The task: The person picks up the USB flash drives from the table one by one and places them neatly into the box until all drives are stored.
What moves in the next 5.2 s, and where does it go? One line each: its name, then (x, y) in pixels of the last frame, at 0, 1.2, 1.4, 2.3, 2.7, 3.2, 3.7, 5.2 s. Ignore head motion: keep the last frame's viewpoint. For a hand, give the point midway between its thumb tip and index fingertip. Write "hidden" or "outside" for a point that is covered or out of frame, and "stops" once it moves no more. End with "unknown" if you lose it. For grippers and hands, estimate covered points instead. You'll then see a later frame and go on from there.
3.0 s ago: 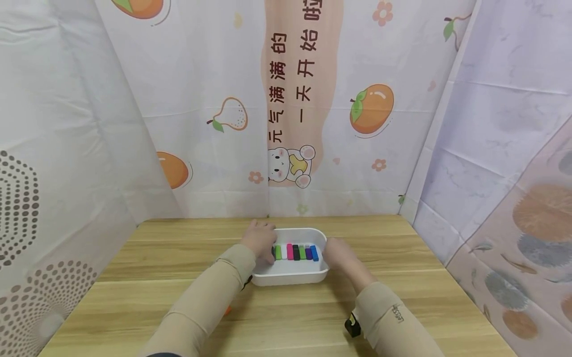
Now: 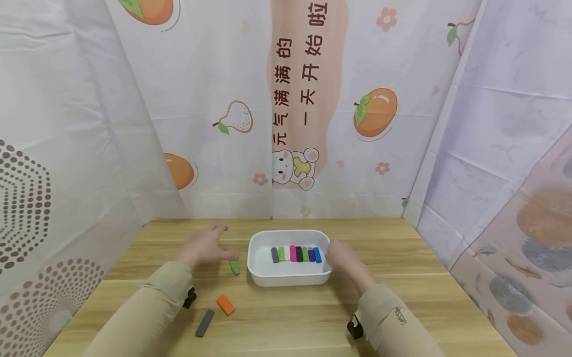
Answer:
green USB flash drive: (234, 267) (235, 265) (235, 265) (236, 265) (235, 265) (233, 264) (232, 262) (229, 246)
left hand: (229, 243) (230, 271) (230, 272) (231, 272) (230, 272) (228, 273) (227, 270) (226, 252)

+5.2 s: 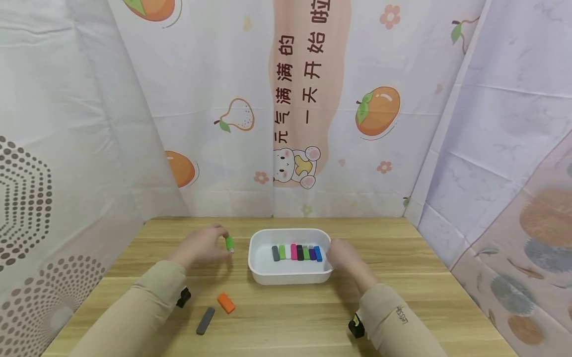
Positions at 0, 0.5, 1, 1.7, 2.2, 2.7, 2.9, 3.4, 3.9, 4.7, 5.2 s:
green USB flash drive: (230, 244) (231, 242) (235, 239) (241, 233) (251, 232) (258, 233) (261, 234) (267, 237) (268, 243) (271, 251) (272, 253)
left hand: (226, 251) (227, 248) (232, 245) (238, 239) (247, 238) (255, 238) (258, 240) (263, 244) (264, 251) (265, 259) (265, 260)

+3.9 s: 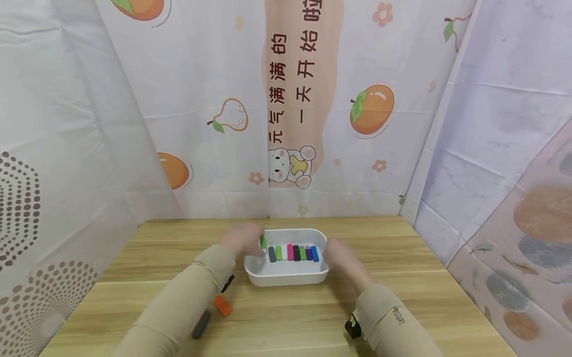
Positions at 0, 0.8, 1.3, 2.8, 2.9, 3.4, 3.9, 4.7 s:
left hand: (259, 253) (261, 261) (261, 262) (266, 248) (265, 246) (255, 243) (242, 253) (224, 278)

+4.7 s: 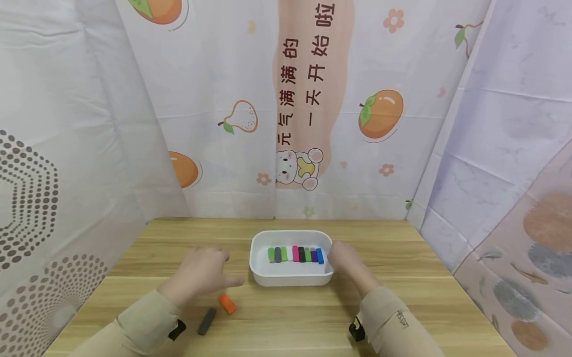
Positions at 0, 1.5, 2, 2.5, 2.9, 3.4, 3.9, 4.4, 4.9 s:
orange USB flash drive: (227, 303) (229, 302) (229, 301) (228, 298) (229, 289) (230, 276) (234, 264) (240, 254) (249, 241)
left hand: (232, 276) (223, 311) (222, 310) (220, 307) (222, 301) (224, 286) (227, 274) (233, 263) (243, 249)

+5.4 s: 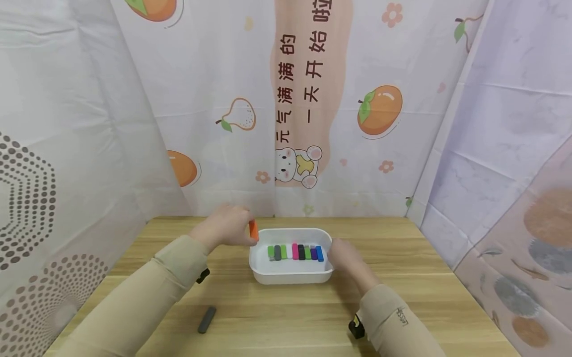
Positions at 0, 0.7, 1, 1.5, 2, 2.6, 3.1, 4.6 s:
orange USB flash drive: (254, 231) (259, 228) (261, 229) (262, 238) (264, 245) (265, 252) stops
left hand: (249, 238) (254, 237) (256, 239) (258, 247) (258, 253) (258, 255) (258, 256) (257, 248)

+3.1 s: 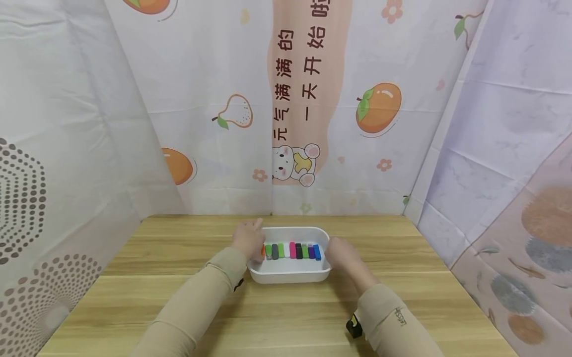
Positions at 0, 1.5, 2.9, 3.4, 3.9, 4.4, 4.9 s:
left hand: (256, 255) (254, 248) (210, 296) (204, 320) (201, 327) (201, 324) (204, 318)

